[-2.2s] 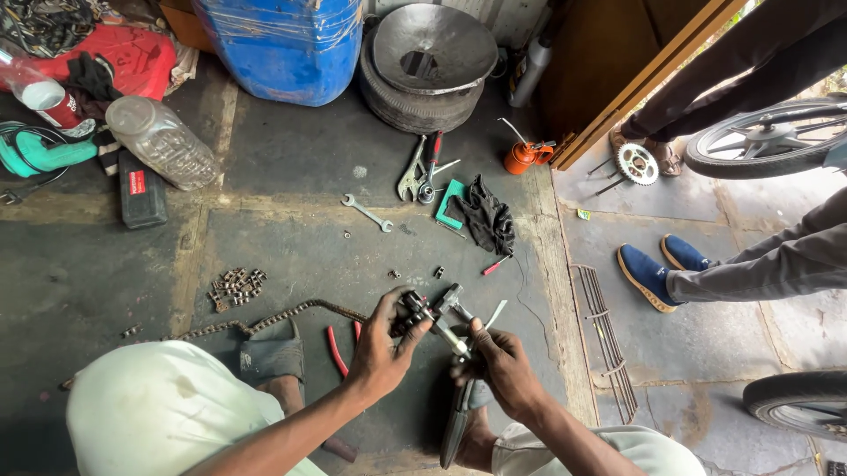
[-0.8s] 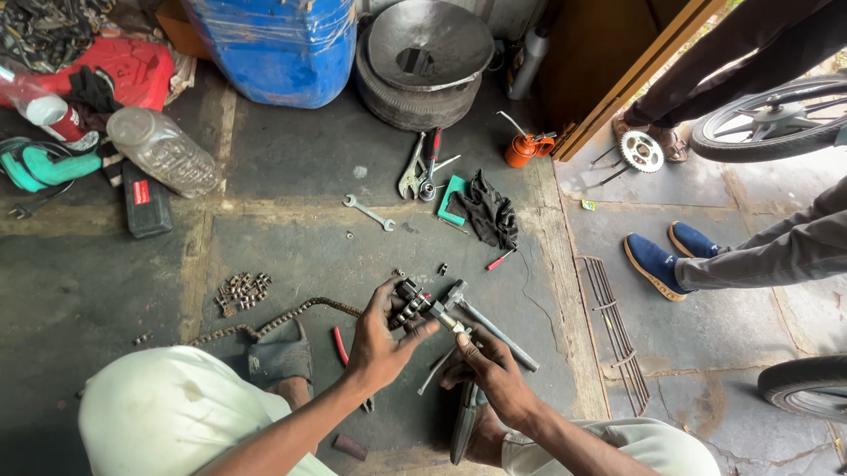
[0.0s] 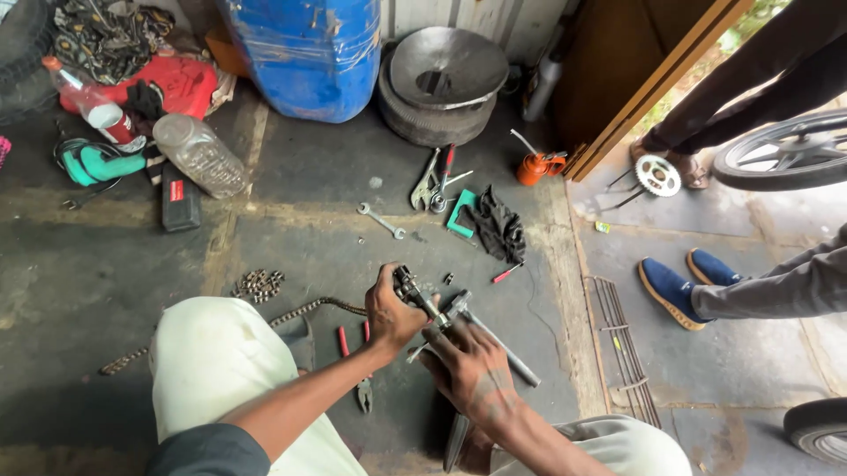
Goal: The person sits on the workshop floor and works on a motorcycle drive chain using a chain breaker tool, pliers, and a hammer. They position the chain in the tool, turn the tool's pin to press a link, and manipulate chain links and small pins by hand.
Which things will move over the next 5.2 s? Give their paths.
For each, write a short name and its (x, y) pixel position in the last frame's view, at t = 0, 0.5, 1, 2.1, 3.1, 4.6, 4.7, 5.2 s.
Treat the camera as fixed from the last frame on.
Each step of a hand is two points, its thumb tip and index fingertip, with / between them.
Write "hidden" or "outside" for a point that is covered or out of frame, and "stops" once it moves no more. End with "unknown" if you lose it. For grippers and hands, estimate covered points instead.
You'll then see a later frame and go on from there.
metal chain breaker tool: (423, 303) (417, 313) (401, 303) (404, 312) (403, 313) (412, 317) (413, 316) (416, 311)
motorcycle drive chain: (288, 316) (284, 322) (282, 323) (267, 327) (271, 325) (278, 317) stops
left hand: (441, 298)/(406, 270) (443, 310)/(399, 276) (432, 297)/(383, 270) (424, 305)/(390, 277) (425, 309)/(386, 281) (429, 317)/(396, 281) (431, 315)/(396, 281) (420, 312)/(394, 278)
right hand: (425, 353)/(432, 324) (477, 295)/(463, 289) (460, 315)/(461, 288) (419, 353)/(430, 345) (426, 378)/(441, 357) (442, 359)/(462, 287) (433, 374)/(447, 314) (414, 419)/(391, 366)

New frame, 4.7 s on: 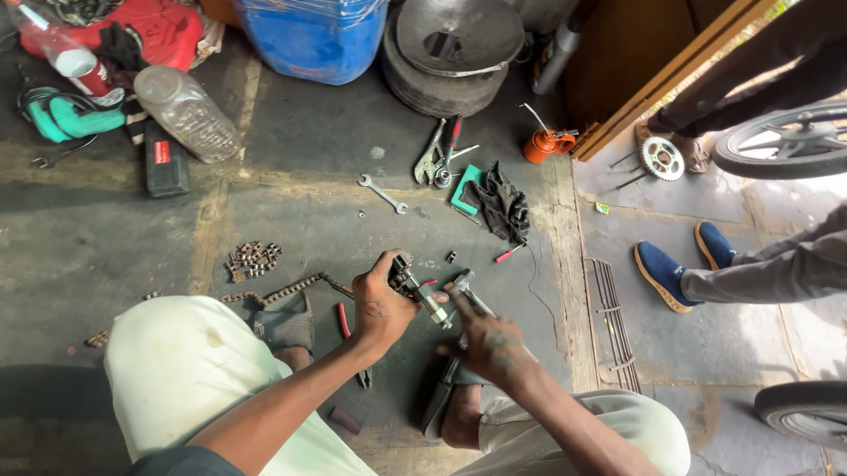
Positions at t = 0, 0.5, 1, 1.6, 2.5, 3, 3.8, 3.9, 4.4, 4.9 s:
metal chain breaker tool: (423, 295) (428, 290) (420, 296) (422, 300) (431, 293) (432, 292) (420, 285) (420, 277) (439, 253) (532, 221)
motorcycle drive chain: (286, 291) (286, 293) (291, 291) (297, 288) (287, 297) (282, 294) (285, 291) (286, 298) (295, 355) (408, 298)
left hand: (445, 296)/(410, 258) (432, 291)/(406, 255) (435, 297)/(407, 258) (448, 301)/(411, 264) (435, 293)/(408, 258) (436, 296)/(418, 261) (418, 290)/(412, 249) (417, 282)/(412, 239) (458, 260)/(414, 211) (382, 314)/(377, 286)
right hand: (440, 354)/(456, 294) (425, 401)/(404, 347) (444, 350)/(457, 285) (444, 367)/(453, 301) (449, 368)/(413, 349) (427, 350)/(429, 325) (435, 331)/(433, 291) (433, 318)/(440, 273) (474, 259)/(473, 253) (602, 197)/(542, 209)

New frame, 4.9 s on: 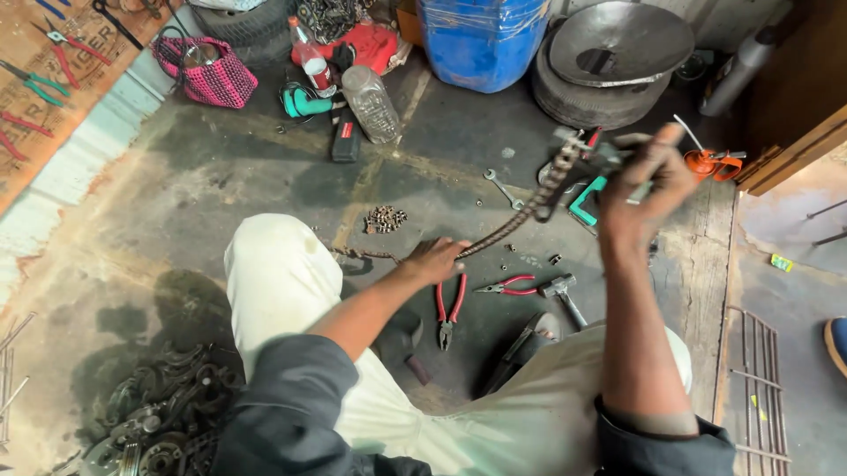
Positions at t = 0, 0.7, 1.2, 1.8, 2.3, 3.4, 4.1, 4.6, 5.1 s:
metal chain breaker tool: (598, 159) (618, 193) (533, 196) (497, 180) (501, 212) (491, 214) (500, 199) (515, 203) (512, 217)
motorcycle drive chain: (487, 239) (494, 321) (424, 250) (396, 244) (402, 230) (388, 218) (409, 213) (410, 216) (405, 210)
left hand: (470, 267)/(471, 244) (551, 301)/(559, 256) (543, 211)/(525, 191) (514, 190)/(498, 173) (512, 226)/(497, 208) (506, 228)/(486, 215) (520, 216)/(486, 198) (528, 224)/(498, 203) (527, 223)/(495, 163)
right hand: (667, 132)/(614, 153) (660, 156)/(626, 196) (576, 179)/(571, 194) (537, 214)/(536, 183) (548, 226)/(542, 205) (513, 236)/(523, 206) (531, 213)/(539, 196) (565, 216)/(549, 204) (566, 241)/(552, 222)

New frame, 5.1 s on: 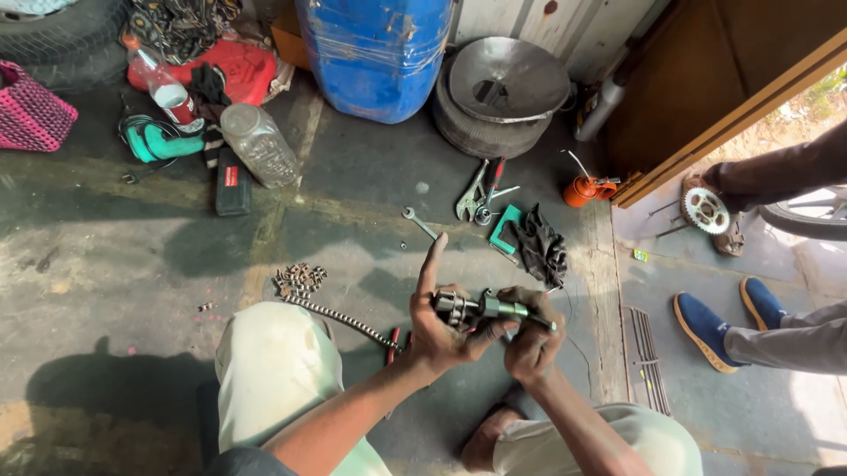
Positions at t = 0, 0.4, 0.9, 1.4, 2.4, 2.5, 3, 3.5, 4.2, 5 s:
metal chain breaker tool: (482, 308) (491, 289) (468, 276) (468, 277) (489, 294) (489, 290) (486, 287) (501, 309) (510, 319) (504, 254)
motorcycle drive chain: (361, 328) (367, 330) (355, 330) (360, 325) (381, 320) (379, 321) (382, 338) (373, 325) (377, 327) (385, 328)
left hand: (509, 325)/(454, 252) (511, 312)/(468, 285) (495, 281)/(470, 265) (494, 283)/(474, 301) (518, 309)/(479, 301) (519, 303)/(479, 288) (513, 300)/(484, 285) (517, 330)/(501, 309) (543, 345)/(496, 311) (528, 266)/(491, 245)
right hand: (544, 329)/(513, 296) (548, 305)/(512, 280) (510, 294)/(519, 247) (495, 333)/(508, 269) (508, 286)/(522, 278) (510, 282)/(522, 273) (525, 302)/(520, 274) (522, 315)/(528, 299) (529, 329)/(539, 302) (568, 276)/(526, 257)

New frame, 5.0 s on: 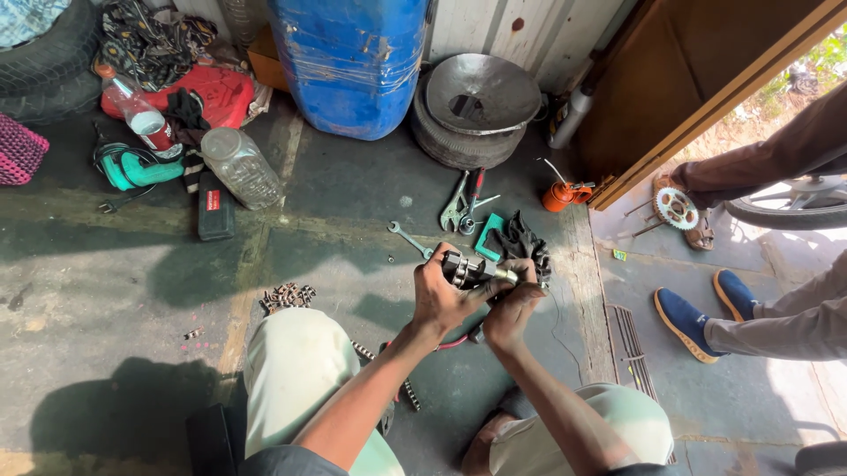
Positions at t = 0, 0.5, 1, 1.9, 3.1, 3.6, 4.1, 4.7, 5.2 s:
metal chain breaker tool: (480, 271) (477, 301) (473, 302) (455, 335) (459, 324) (463, 372) (491, 425) (446, 331) (461, 323)
motorcycle drive chain: (365, 353) (369, 353) (374, 349) (356, 356) (330, 377) (327, 370) (326, 376) (329, 369) (347, 350)
left hand: (504, 283)/(468, 264) (493, 314)/(485, 318) (485, 302)/(476, 313) (470, 345)/(454, 342) (480, 335)/(451, 325) (492, 405)/(452, 375) (494, 450)/(466, 409) (478, 333)/(450, 346) (489, 328)/(451, 337)
right hand: (543, 290)/(502, 273) (535, 310)/(503, 287) (536, 312)/(495, 290) (516, 363)/(479, 321) (526, 333)/(480, 308) (486, 375)/(495, 351) (498, 403)/(509, 382) (489, 330)/(481, 307) (518, 343)/(489, 296)

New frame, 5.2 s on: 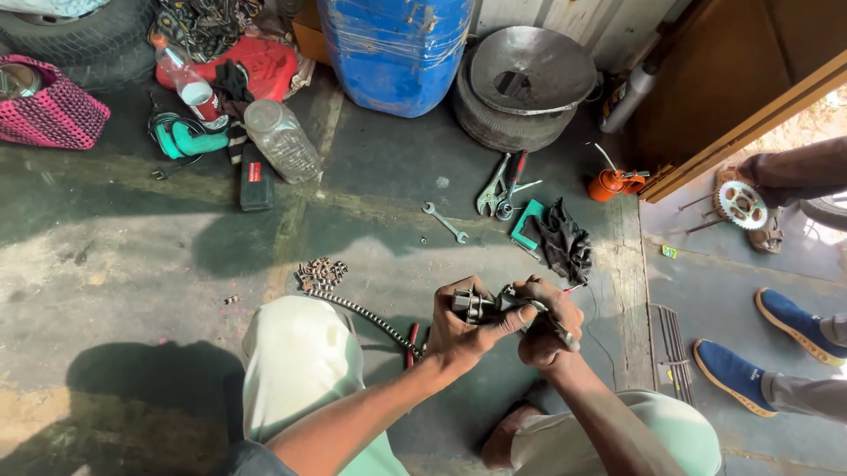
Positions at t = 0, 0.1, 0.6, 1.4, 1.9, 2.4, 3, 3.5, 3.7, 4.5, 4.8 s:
metal chain breaker tool: (496, 307) (503, 308) (512, 294) (498, 256) (464, 279) (458, 285) (460, 293) (477, 305) stops
motorcycle drive chain: (380, 323) (378, 325) (388, 335) (394, 347) (356, 346) (347, 333) (365, 307) (387, 301) (387, 305) (376, 307) (377, 302)
left hand: (526, 314)/(485, 320) (533, 319)/(488, 319) (544, 316)/(500, 285) (523, 269)/(480, 246) (482, 282)/(458, 267) (477, 283)/(459, 303) (485, 295)/(457, 305) (497, 304)/(485, 319) (489, 324)/(475, 317) (498, 313)/(481, 316) (500, 311)/(485, 313)
right hand: (555, 332)/(527, 282) (551, 328)/(537, 285) (530, 294)/(546, 278) (560, 279)/(520, 254) (512, 275)/(497, 254) (474, 345)/(491, 261) (488, 337)/(503, 274) (505, 323)/(493, 319) (496, 328)/(496, 325) (491, 335)/(488, 339) (511, 330)/(491, 349)

